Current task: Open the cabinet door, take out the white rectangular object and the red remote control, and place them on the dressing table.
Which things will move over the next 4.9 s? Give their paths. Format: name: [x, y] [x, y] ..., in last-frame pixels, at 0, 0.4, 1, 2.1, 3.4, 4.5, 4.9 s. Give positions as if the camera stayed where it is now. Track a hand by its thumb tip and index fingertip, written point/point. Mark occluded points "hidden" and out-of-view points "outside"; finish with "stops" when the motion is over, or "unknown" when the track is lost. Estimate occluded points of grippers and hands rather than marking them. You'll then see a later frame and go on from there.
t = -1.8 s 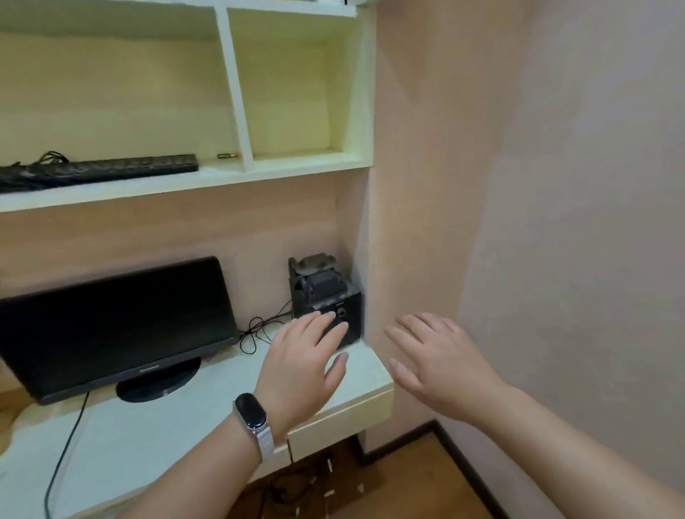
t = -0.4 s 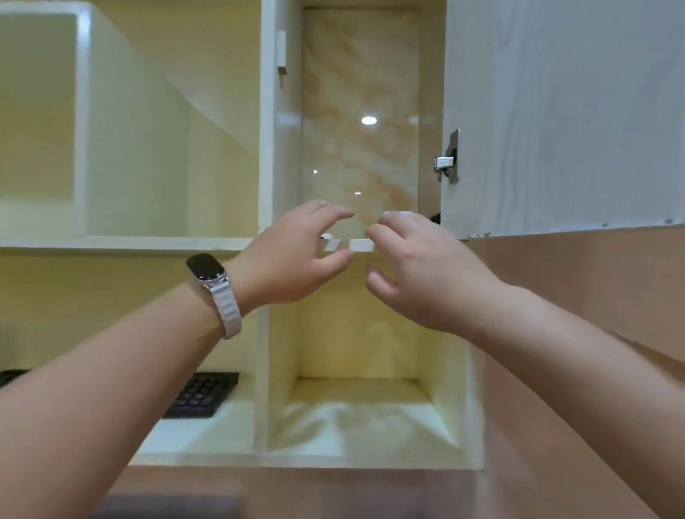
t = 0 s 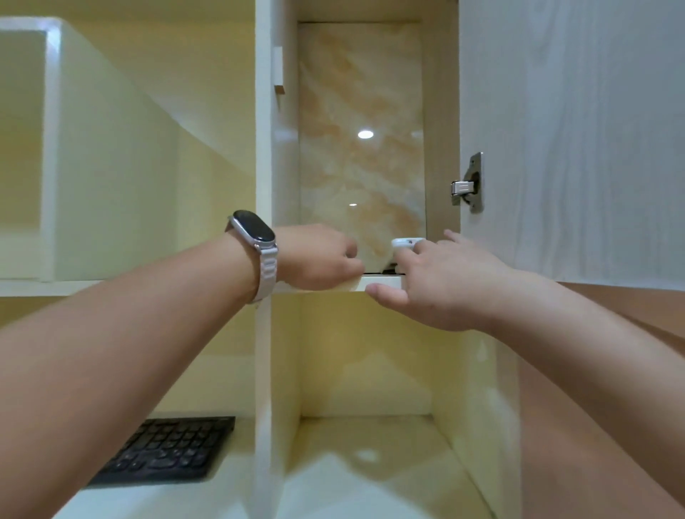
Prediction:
white rectangular power bank: hidden hidden [340, 269] [292, 291] outside hidden hidden
red-faced remote control: hidden hidden [410, 265] [452, 331] outside hidden hidden
left hand: [361, 262]/[344, 260] [353, 259]/[330, 277] [345, 274]/[335, 265] [273, 331]/[274, 312] outside unknown
right hand: [369, 281]/[402, 268] [365, 283]/[413, 284] [408, 265]/[391, 243] [443, 366]/[448, 347] outside unknown

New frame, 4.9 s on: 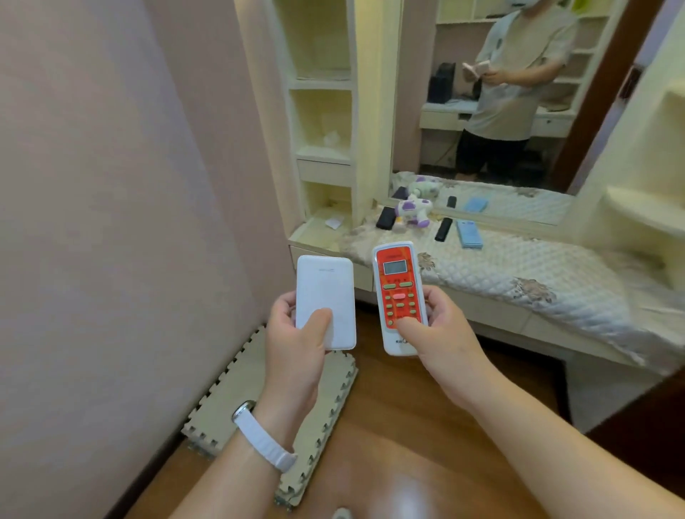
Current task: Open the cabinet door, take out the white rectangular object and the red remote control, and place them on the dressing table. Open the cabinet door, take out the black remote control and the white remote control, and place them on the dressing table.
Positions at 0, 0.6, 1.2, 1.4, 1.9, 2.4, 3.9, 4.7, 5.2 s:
white rectangular power bank: [325, 302] [388, 229] [480, 206] [515, 198] [522, 207] [501, 216] [521, 201] hidden hidden
red-faced remote control: [399, 296] [437, 218] [539, 194] [576, 191] [576, 197] [532, 209] [541, 208] hidden hidden
left hand: [328, 309]/[314, 292] [389, 233]/[381, 222] [477, 212]/[470, 202] [511, 206]/[506, 198] [518, 215]/[513, 209] [500, 220]/[495, 217] [498, 210]/[483, 199] [432, 309]/[408, 302] outside
right hand: [390, 317]/[396, 292] [433, 240]/[439, 226] [524, 215]/[532, 205] [558, 212]/[565, 203] [562, 220]/[568, 210] [527, 227]/[531, 224] [507, 211]/[496, 210] [449, 281]/[427, 275] [403, 495]/[352, 483]

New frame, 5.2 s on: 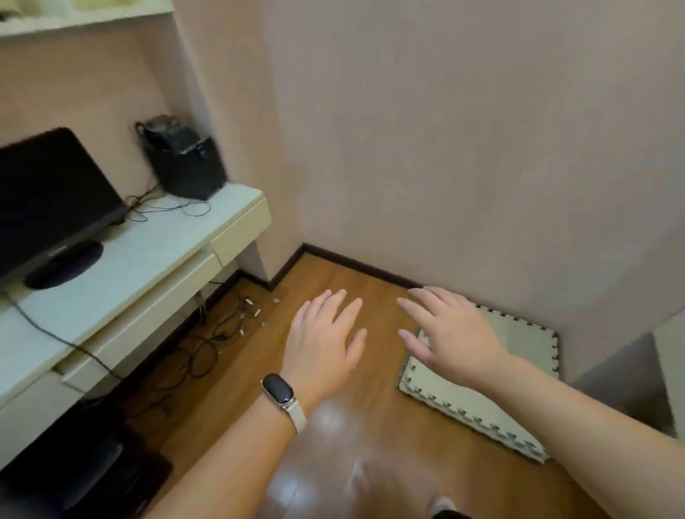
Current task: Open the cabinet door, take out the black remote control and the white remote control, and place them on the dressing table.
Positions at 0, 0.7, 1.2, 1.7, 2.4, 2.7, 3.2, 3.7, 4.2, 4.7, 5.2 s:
left hand: [359, 332]/[355, 302] [268, 205]/[258, 193] [223, 131]/[211, 124] [145, 99]/[135, 86] outside outside outside outside outside outside outside
right hand: [402, 332]/[407, 306] [291, 200]/[288, 187] [250, 135]/[246, 129] [168, 88]/[169, 79] outside outside outside outside outside outside outside

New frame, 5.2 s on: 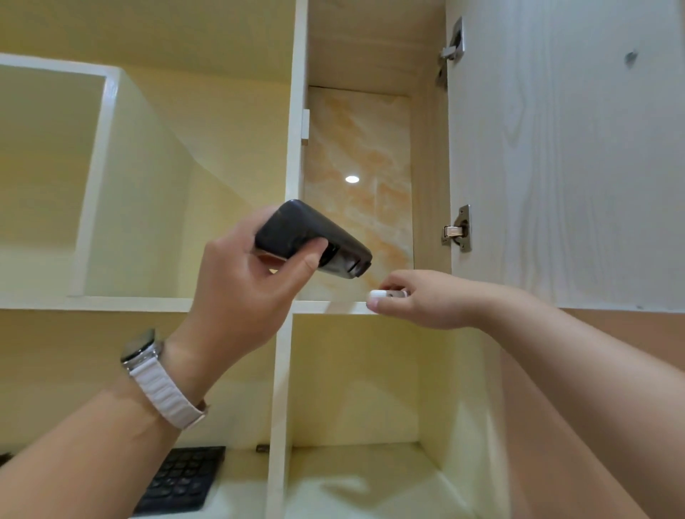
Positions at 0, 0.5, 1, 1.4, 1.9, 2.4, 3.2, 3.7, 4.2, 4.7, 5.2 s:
black remote control: [315, 240] [344, 332] [371, 480] outside hidden hidden hidden hidden hidden hidden hidden
white remote control: [387, 295] [449, 298] outside outside hidden hidden hidden hidden hidden hidden hidden
left hand: [322, 237]/[322, 227] [351, 317]/[336, 332] [369, 438]/[371, 427] outside unknown
right hand: [366, 299]/[381, 297] [441, 303]/[453, 297] [514, 488]/[523, 500] outside unknown

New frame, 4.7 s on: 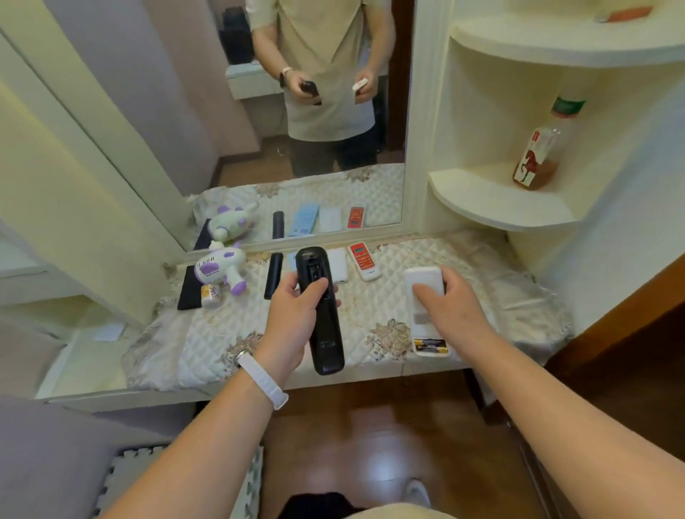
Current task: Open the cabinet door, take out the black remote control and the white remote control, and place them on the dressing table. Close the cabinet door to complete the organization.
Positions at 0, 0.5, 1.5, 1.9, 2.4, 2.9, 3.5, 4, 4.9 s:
black remote control: [320, 310] [359, 282] [392, 259] [389, 255] [387, 258] [387, 258] hidden hidden hidden
white remote control: [426, 311] [432, 281] [421, 271] [414, 271] [409, 257] [409, 257] hidden hidden hidden
left hand: [324, 280]/[323, 272] [363, 257]/[359, 256] [392, 248]/[392, 238] [390, 249]/[389, 243] [368, 268]/[357, 260] [303, 339]/[286, 331] outside unknown
right hand: [417, 286]/[418, 282] [426, 249]/[425, 248] [407, 240]/[410, 241] [417, 247]/[421, 241] [390, 251]/[385, 245] [328, 309]/[321, 301] outside unknown

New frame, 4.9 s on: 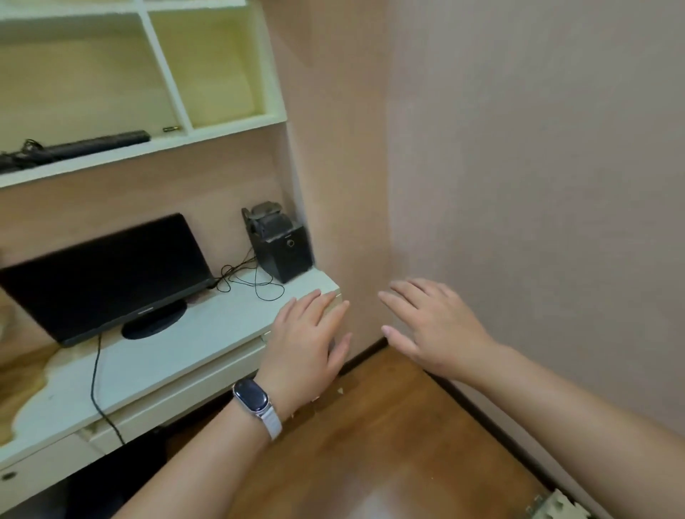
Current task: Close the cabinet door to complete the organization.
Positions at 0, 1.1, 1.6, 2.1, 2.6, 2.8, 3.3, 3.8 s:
left hand: [346, 337]/[342, 307] [249, 169]/[247, 154] [253, 106]/[246, 92] [214, 44]/[205, 21] [191, 47]/[189, 18] [190, 46]/[189, 20] [191, 45]/[190, 26] [189, 41]/[185, 22]
right hand: [387, 327]/[389, 297] [271, 157]/[278, 144] [275, 89]/[277, 77] [264, 17]/outside [255, 11]/outside [249, 17]/outside [218, 24]/outside [215, 36]/outside

